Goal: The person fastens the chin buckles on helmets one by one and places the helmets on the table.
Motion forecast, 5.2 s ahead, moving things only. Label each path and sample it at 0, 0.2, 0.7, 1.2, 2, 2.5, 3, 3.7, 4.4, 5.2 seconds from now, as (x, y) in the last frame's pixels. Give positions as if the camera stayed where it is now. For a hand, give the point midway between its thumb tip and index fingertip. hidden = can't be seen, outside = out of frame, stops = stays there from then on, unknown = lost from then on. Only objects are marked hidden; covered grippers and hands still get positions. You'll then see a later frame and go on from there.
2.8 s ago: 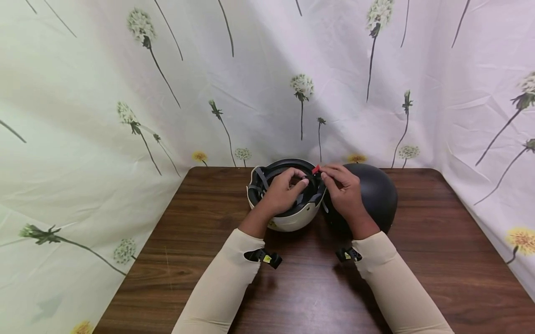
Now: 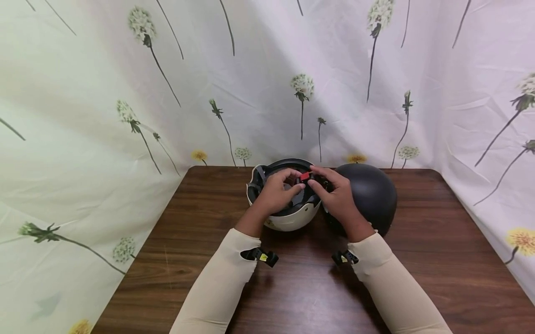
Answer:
left hand: (292, 181) (289, 181) (286, 178) (281, 181) (255, 187) (250, 189) (250, 196) (250, 202) stops
right hand: (300, 175) (299, 175) (301, 175) (301, 180) (301, 190) (298, 192) (296, 194) (299, 193) (298, 189) (290, 184)

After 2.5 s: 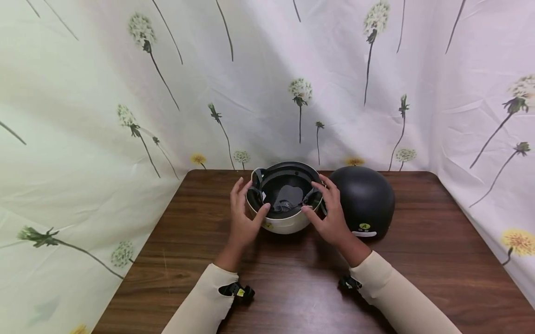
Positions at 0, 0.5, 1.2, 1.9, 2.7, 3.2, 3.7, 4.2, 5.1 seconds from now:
left hand: (250, 192) (250, 199) (250, 205) (248, 207) (252, 208) (268, 213) (273, 216) (274, 217) (269, 212)
right hand: (297, 194) (296, 197) (298, 195) (297, 192) (289, 187) (289, 187) (289, 186) (295, 182) (294, 185)

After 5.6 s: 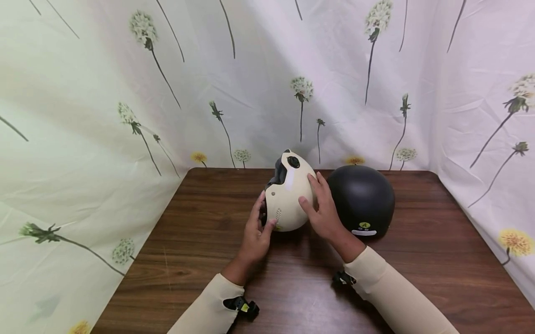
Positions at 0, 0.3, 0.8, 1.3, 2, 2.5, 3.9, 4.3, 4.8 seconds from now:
cream helmet: (289, 192) (289, 192) (288, 191) (284, 190) (279, 188) (278, 188) stops
left hand: (261, 206) (263, 206) (263, 208) (258, 207) (248, 205) stops
right hand: (293, 186) (292, 187) (293, 188) (293, 190) (291, 190) (289, 193) (288, 191) (289, 191) (285, 194)

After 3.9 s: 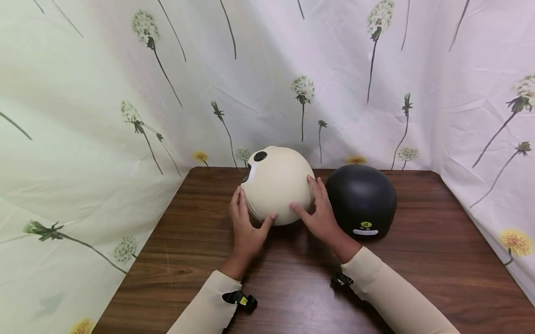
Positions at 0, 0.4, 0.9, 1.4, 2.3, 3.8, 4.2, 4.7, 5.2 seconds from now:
cream helmet: (278, 186) (277, 185) (276, 185) (277, 186) (279, 198) stops
left hand: (249, 201) (252, 201) (251, 202) (250, 202) (251, 206) (255, 207) (261, 207) (277, 208) (296, 208)
right hand: (289, 190) (290, 191) (287, 193) (284, 195) (280, 202) (284, 198) (292, 197) (304, 200) (318, 200)

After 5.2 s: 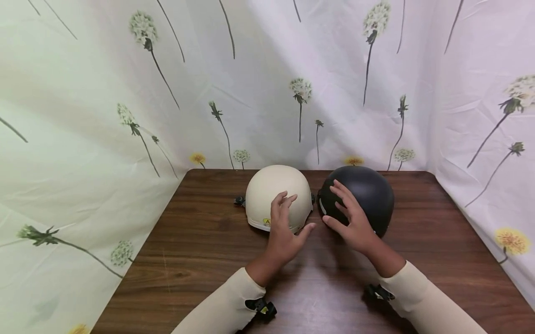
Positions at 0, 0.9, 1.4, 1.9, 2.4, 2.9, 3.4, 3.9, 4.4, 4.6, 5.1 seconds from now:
left hand: (295, 210) (320, 207) (323, 205) (326, 207) (326, 211) (327, 211) (329, 212) (328, 212) (328, 209) stops
right hand: (316, 201) (363, 197) (376, 194) (380, 193) (378, 197) (377, 197) (380, 197) (380, 197) (381, 196) (383, 197) (383, 200)

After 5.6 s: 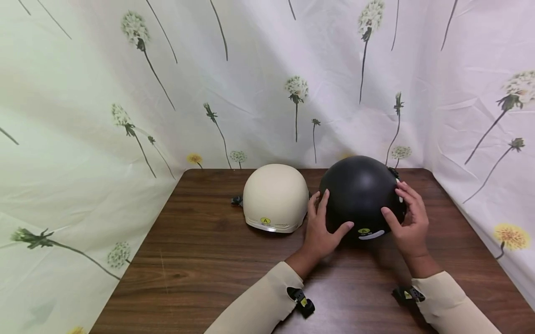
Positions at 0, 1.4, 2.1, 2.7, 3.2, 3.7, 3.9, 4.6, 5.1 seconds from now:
black helmet: (360, 199) (360, 197) (353, 194) (359, 194) (358, 194) (357, 192) (356, 191) stops
left hand: (328, 206) (330, 207) (324, 206) (328, 207) (328, 205) (324, 205) (323, 203) (320, 200) (318, 195)
right hand: (379, 199) (374, 199) (367, 202) (367, 203) (365, 203) (365, 204) (363, 204) (372, 200) (376, 195)

